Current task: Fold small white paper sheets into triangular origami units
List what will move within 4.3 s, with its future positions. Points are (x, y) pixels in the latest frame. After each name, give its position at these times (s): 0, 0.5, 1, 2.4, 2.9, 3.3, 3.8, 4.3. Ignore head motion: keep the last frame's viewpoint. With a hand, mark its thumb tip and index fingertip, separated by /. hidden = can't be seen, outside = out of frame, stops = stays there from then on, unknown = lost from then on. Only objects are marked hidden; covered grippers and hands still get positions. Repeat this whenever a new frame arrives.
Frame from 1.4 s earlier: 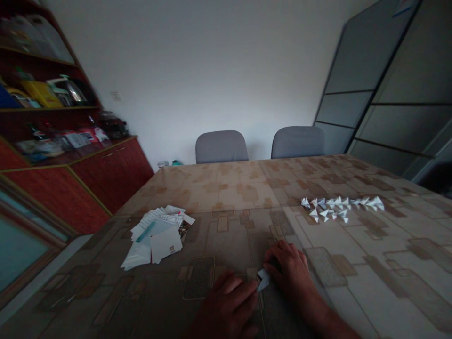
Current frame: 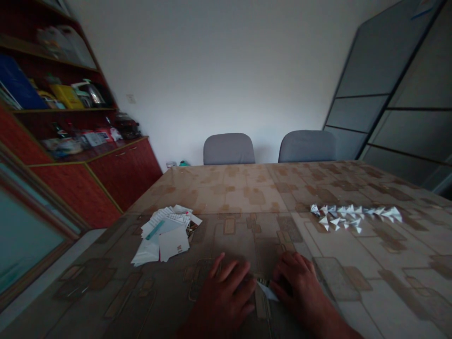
left hand: (257, 304)/(256, 285) (265, 320)/(263, 298) (265, 320)/(264, 307) (265, 307)/(265, 308) (264, 310)/(265, 310) (259, 304)/(260, 309) (251, 296)/(255, 290) (258, 294)/(258, 292)
right hand: (277, 281)/(277, 286) (270, 283)/(271, 291) (272, 289)/(275, 292) (266, 271)/(269, 276) (271, 277)/(270, 280) (275, 287)/(266, 281) (281, 290)/(264, 280) (268, 295)/(262, 289)

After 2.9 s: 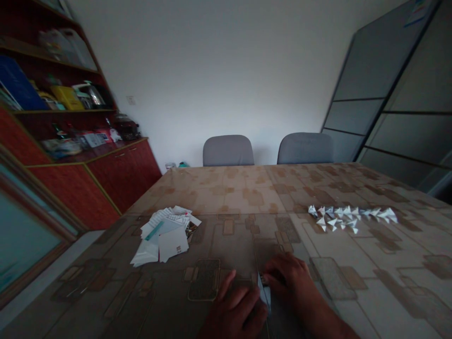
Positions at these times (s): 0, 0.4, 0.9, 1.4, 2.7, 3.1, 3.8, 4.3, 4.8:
small folded white paper: (264, 292) (262, 292) (262, 290) (260, 293) (258, 294) (258, 296) (256, 291) (261, 283) (253, 276)
left hand: (262, 309)/(264, 310) (257, 303)/(258, 309) (250, 295)/(254, 290) (257, 294)/(256, 292) (258, 297)/(254, 299) (253, 297)/(253, 304) (250, 300)/(256, 301) (252, 289)/(254, 287) (249, 282)/(244, 286)
right hand: (269, 278)/(269, 280) (274, 287)/(265, 282) (279, 290)/(263, 280) (267, 295)/(261, 289) (267, 298)/(262, 307) (258, 301)/(262, 310) (262, 287)/(259, 285) (261, 281)/(268, 283) (263, 294)/(260, 285)

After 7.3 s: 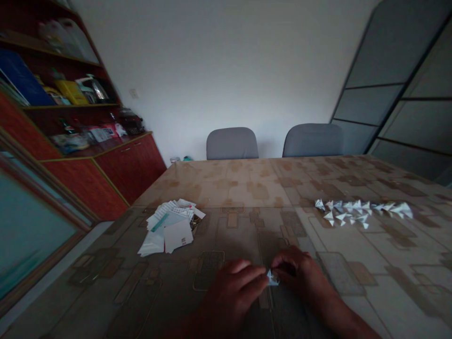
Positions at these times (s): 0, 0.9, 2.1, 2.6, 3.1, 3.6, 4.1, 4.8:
small folded white paper: (272, 279) (273, 277) (271, 278) (270, 279) (266, 282) (263, 273) (262, 265) (257, 276)
left hand: (262, 290)/(271, 283) (267, 298)/(276, 285) (264, 294)/(268, 288) (262, 291)/(263, 288) (266, 286)/(259, 285) (254, 273)/(254, 279) (251, 257)/(248, 268) (255, 271)/(258, 271)
right hand: (279, 270)/(274, 274) (287, 266)/(276, 249) (290, 265)/(274, 251) (277, 273)/(274, 281) (271, 283)/(272, 288) (272, 271)/(275, 279) (271, 267)/(284, 281) (272, 276)/(260, 270)

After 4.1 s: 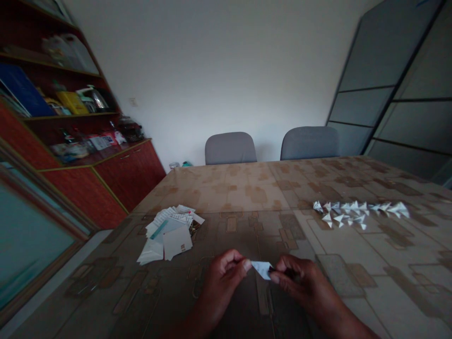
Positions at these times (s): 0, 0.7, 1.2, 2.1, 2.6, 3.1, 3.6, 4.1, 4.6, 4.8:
small folded white paper: (262, 269) (256, 281) (262, 294) (263, 293) (263, 283) (260, 277) (261, 279) stops
left hand: (250, 261)/(247, 274) (255, 276)/(258, 276) (251, 292)/(255, 293) (252, 298)/(254, 303) (251, 285)/(253, 282) (254, 278)/(252, 275) (259, 283)/(254, 280) stops
right hand: (270, 271)/(284, 286) (272, 281)/(259, 274) (263, 295)/(271, 301) (270, 292)/(273, 300) (273, 280)/(275, 290) (274, 285)/(271, 286) (272, 282)/(264, 282) (274, 283)/(267, 282) (273, 280)/(269, 288) (273, 282)/(268, 289)

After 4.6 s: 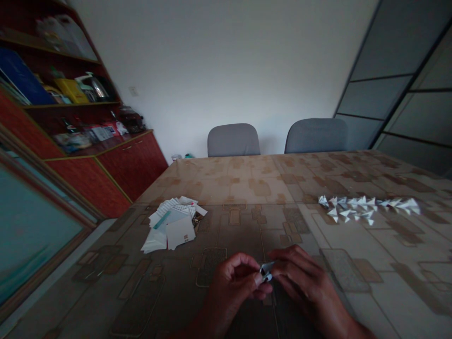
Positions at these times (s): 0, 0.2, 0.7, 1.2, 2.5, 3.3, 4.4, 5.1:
left hand: (263, 273)/(257, 273) (262, 272)/(256, 271) (259, 275)/(264, 277) (258, 281)/(258, 267) (260, 284)/(260, 295) (248, 275)/(252, 281) (269, 296)/(268, 290) (258, 294)/(263, 289)
right hand: (277, 273)/(273, 280) (277, 275)/(272, 281) (272, 275)/(275, 263) (269, 281)/(269, 264) (271, 278)/(275, 294) (279, 266)/(287, 282) (291, 267)/(282, 260) (292, 271)/(283, 263)

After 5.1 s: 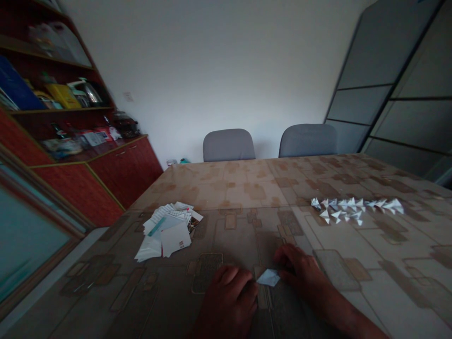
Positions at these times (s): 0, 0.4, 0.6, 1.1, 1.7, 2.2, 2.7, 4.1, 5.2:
small folded white paper: (268, 278) (268, 278) (267, 278) (266, 281) (267, 266) (273, 270) (269, 269) (266, 288) (266, 284)
left hand: (254, 299)/(259, 293) (252, 298)/(260, 292) (250, 295)/(260, 291) (262, 288)/(256, 293) (266, 270)/(260, 279) (267, 280)/(273, 270) (266, 275)/(267, 269) (267, 288)/(261, 288) (260, 278)/(258, 284)
right hand: (287, 273)/(278, 266) (280, 284)/(275, 275) (279, 277)/(274, 277) (274, 270)/(272, 269) (275, 263)/(277, 263) (279, 262)/(280, 271) (277, 267)/(271, 270) (271, 283)/(268, 291) (272, 281)/(270, 286)

